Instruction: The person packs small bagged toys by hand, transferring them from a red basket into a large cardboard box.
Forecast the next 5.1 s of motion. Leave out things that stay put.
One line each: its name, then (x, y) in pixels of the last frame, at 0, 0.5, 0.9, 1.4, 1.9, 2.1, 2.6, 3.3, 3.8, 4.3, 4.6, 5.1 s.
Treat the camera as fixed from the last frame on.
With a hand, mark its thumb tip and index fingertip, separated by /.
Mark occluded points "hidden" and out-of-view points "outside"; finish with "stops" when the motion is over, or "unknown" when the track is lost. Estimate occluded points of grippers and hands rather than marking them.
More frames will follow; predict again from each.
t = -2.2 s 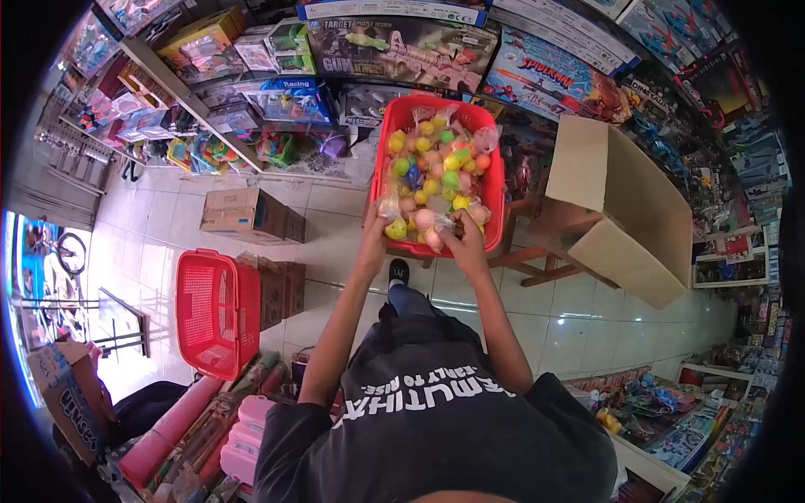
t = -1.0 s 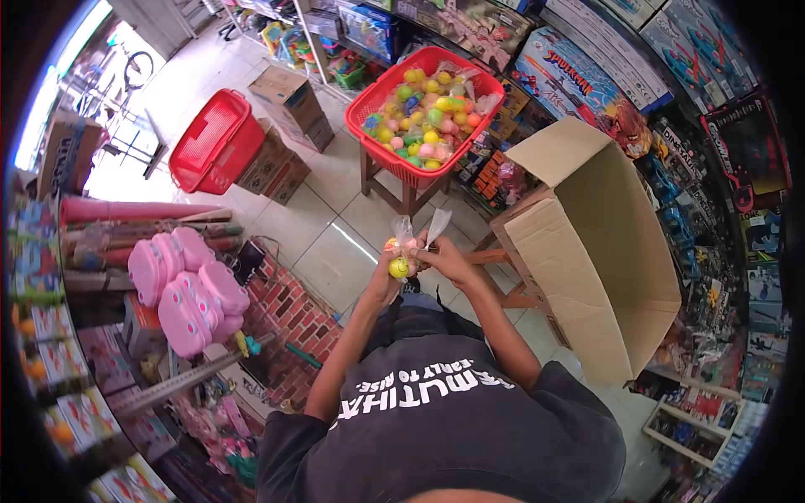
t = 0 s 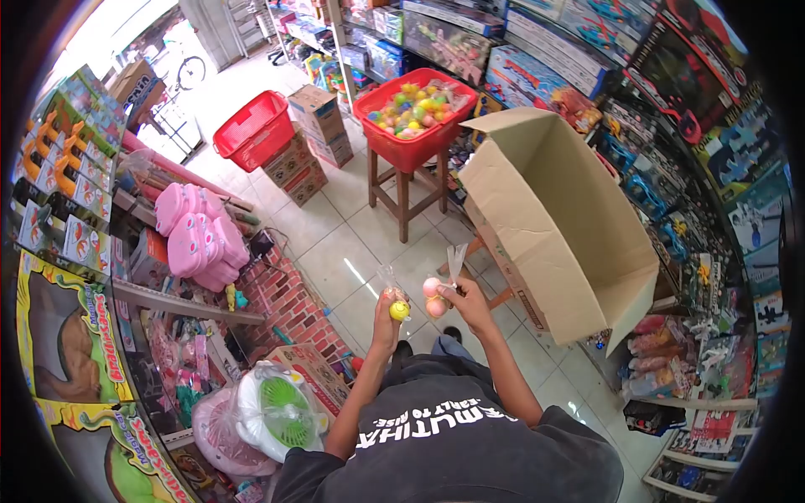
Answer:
bag of yellow ball toys: (398, 304) (526, 300) (579, 316) (580, 268) (575, 265) (579, 261) (581, 263) (580, 262) (562, 243) (578, 224) (559, 254) (548, 290)
bag of pink ball toys: (435, 297) (602, 307) (644, 302) (609, 262) (530, 277) (520, 282) (525, 281) (523, 287) (531, 278) stops
left hand: (391, 294)/(400, 292) (526, 290)/(517, 270) (586, 309)/(575, 293) (587, 259)/(575, 252) (583, 254)/(567, 247) (589, 251)/(573, 245) (591, 254)/(575, 248) (589, 253)/(574, 248) (570, 241)/(546, 224) (591, 227)/(572, 210) (580, 232)/(570, 222) (583, 246)/(574, 237)
right hand: (442, 288)/(439, 288) (610, 314)/(612, 302) (651, 311)/(654, 312) (621, 257)/(623, 251) (547, 277)/(537, 275) (532, 282)/(523, 280) (532, 278)/(531, 269) (531, 293)/(522, 289) (576, 234)/(567, 232) (586, 225)/(576, 214) (564, 256)/(551, 250) (557, 296)/(534, 289)

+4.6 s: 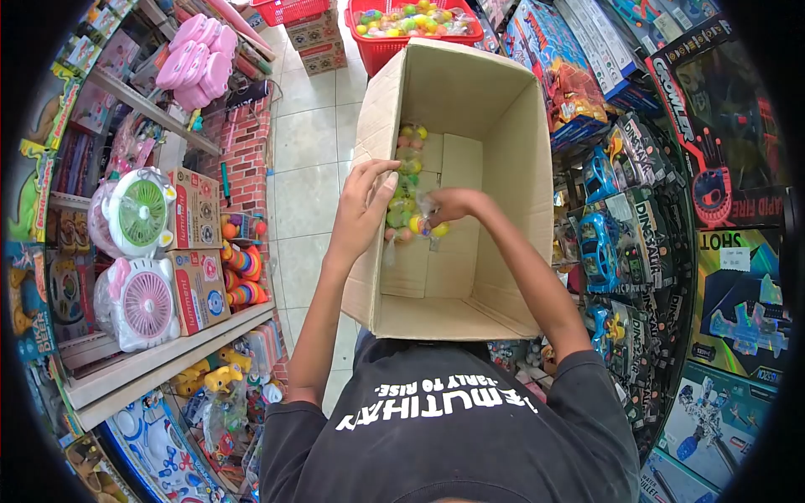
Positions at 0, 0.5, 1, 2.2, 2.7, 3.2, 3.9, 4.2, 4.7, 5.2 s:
bag of yellow ball toys: (426, 224) (409, 261) (403, 257) hidden (384, 314) hidden hidden hidden hidden hidden
left hand: (391, 182)/(395, 165) (380, 200)/(386, 186) (374, 198)/(383, 186) (336, 251)/(344, 237) (321, 329)/(327, 321) (323, 368)/(325, 366) (300, 372)/(302, 372) (279, 336)/(284, 337) (244, 274)/(251, 277) (229, 197)/(233, 202)
right hand: (427, 228)/(422, 213) (410, 272)/(396, 249) (401, 262)/(397, 245) (402, 274)/(393, 256) (418, 314)/(408, 284) (316, 385)/(313, 380) (356, 332)/(360, 330) (309, 303)/(315, 302) (297, 248)/(303, 249) (314, 197)/(318, 202)

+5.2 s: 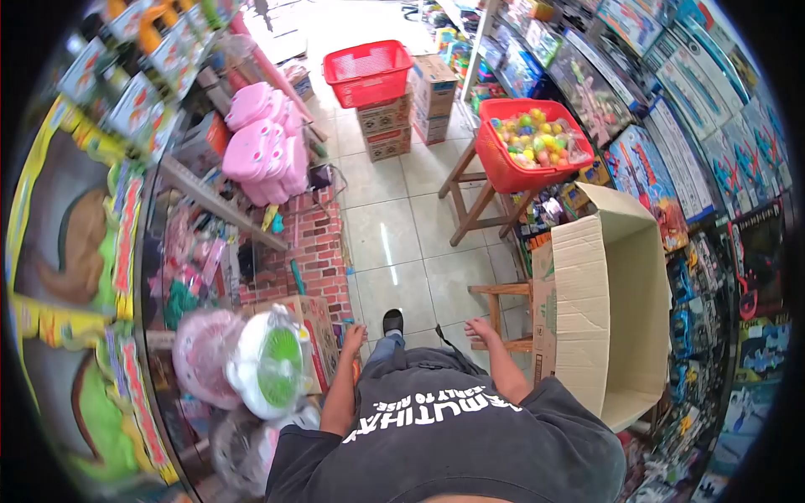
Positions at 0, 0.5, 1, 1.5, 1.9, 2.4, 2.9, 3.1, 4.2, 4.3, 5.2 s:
bagged yellow and lime toy: hidden hidden hidden hidden (555, 142) (542, 135) (531, 114) (524, 109) (517, 102) (517, 103) (541, 118)
bag of green and pink balls: hidden hidden hidden hidden hidden hidden hidden hidden (534, 137) (538, 135) (551, 120)
left hand: (362, 325)/(364, 328) (390, 268)/(389, 274) (450, 184)/(450, 187) (530, 119)/(532, 124) (544, 134)/(552, 130) (541, 128)/(548, 131) (533, 105)/(536, 112) (527, 100)/(529, 106) (518, 90)/(520, 97) (517, 92)/(520, 99) (547, 105)/(554, 121)
right hand: (464, 321)/(465, 324) (469, 288)/(468, 292) (499, 194)/(496, 199) (538, 137)/(538, 141) (551, 145)/(567, 146) (545, 138)/(554, 143) (535, 106)/(538, 114) (535, 109)/(534, 112) (529, 142)/(539, 144) (532, 138)/(542, 142) (551, 126)/(561, 129)

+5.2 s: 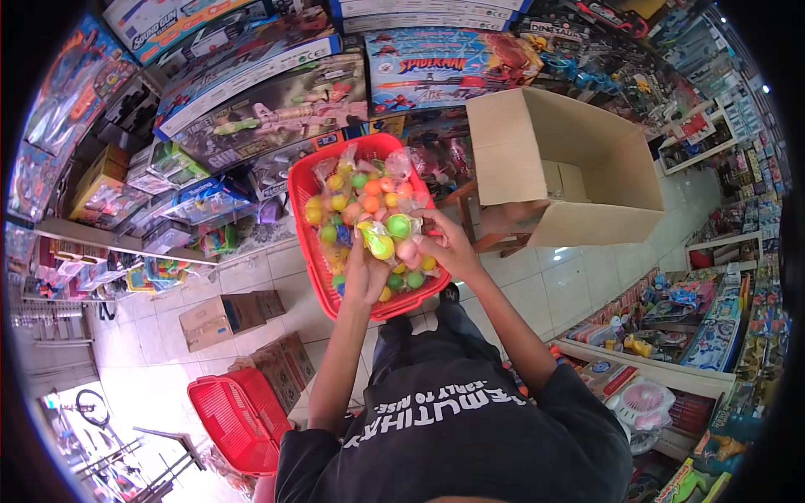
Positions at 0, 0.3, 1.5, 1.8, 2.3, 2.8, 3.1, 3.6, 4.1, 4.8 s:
bagged yellow and lime toy: (376, 240) (424, 249) (593, 244) (599, 181) (582, 144) (582, 151) (595, 165) (583, 174) (587, 187) (586, 219)
bag of green and pink balls: (402, 236) (459, 244) (624, 252) (638, 203) (592, 170) (576, 219) (578, 219) (585, 218) stops
left hand: (357, 230)/(380, 217) (407, 236)/(433, 220) (593, 228)/(596, 225) (597, 164)/(599, 162) (579, 127)/(579, 130) (585, 135)/(580, 146) (599, 153)/(593, 163) (582, 158)/(582, 171) (588, 167)/(589, 179) (580, 224)/(574, 215)
right hand: (417, 241)/(416, 220) (473, 246)/(479, 218) (631, 255)/(629, 247) (641, 206)/(645, 204) (595, 168)/(588, 162) (580, 220)/(574, 214) (583, 226)/(581, 223) (590, 210)/(585, 209) (587, 189)/(585, 191) (588, 223)/(587, 218)

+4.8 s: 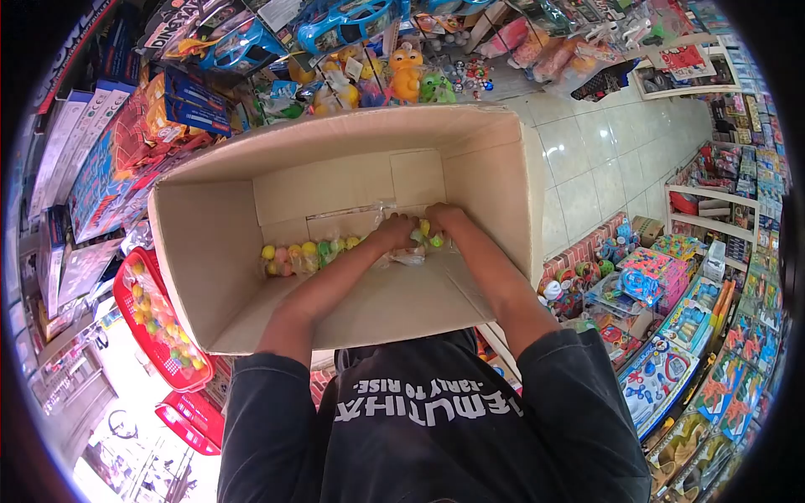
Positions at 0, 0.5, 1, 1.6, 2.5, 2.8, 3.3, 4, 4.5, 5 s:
left hand: (414, 247)/(415, 225) (407, 248)/(413, 228) (408, 250)/(424, 225) (392, 234)/(400, 210) (339, 342)/(339, 334) (354, 345)/(349, 338) (318, 373)/(321, 370) (241, 405)/(240, 398) (164, 386)/(162, 376) (155, 337)/(146, 322)
right hand: (433, 241)/(438, 227) (428, 248)/(439, 241) (428, 248)/(437, 245) (428, 218)/(430, 204) (398, 379)/(385, 368) (404, 319)/(403, 316) (374, 328)/(377, 325) (245, 381)/(247, 378) (171, 357)/(170, 351) (159, 316)/(147, 304)

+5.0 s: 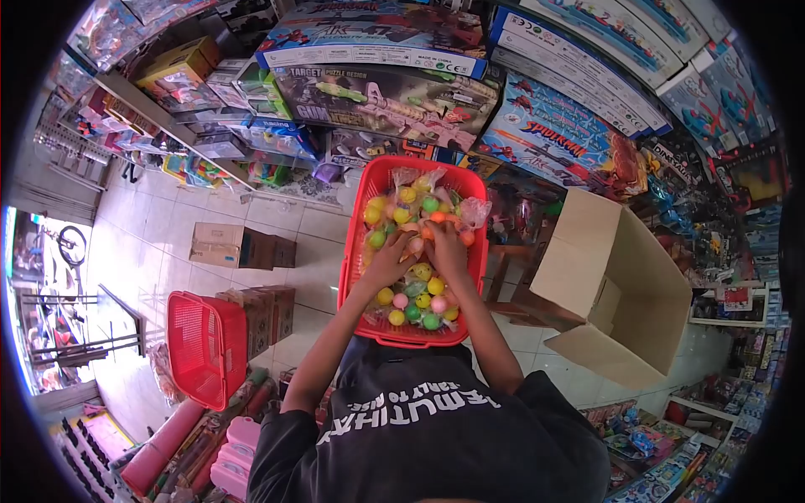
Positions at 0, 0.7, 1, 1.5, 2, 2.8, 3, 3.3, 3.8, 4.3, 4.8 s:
bag of orange ball toys: (439, 219) (433, 230) (419, 231) (383, 242) (370, 253) (374, 301) (369, 318) (382, 329) (446, 349) (531, 386) (581, 370)
bag of pale pink ball toys: hidden hidden hidden (419, 246) (411, 235) (395, 304) (389, 319) (400, 355) (475, 386) (558, 421) (600, 416)
left hand: (418, 256)/(415, 233) (415, 254)/(414, 237) (399, 235)/(400, 225) (372, 229)/(380, 219) (355, 238)/(366, 235) (361, 308)/(381, 291) (355, 332)/(376, 313) (374, 347)/(393, 333) (455, 373)/(470, 361) (558, 410)/(562, 404) (619, 392)/(625, 381)
right hand: (427, 242)/(429, 221) (435, 237)/(439, 231) (424, 241)/(428, 236) (422, 231)/(418, 223) (409, 246)/(415, 217) (402, 317)/(402, 290) (390, 329)/(395, 305) (396, 371)/(402, 338) (483, 384)/(483, 369) (559, 419)/(567, 401) (603, 422)/(606, 410)

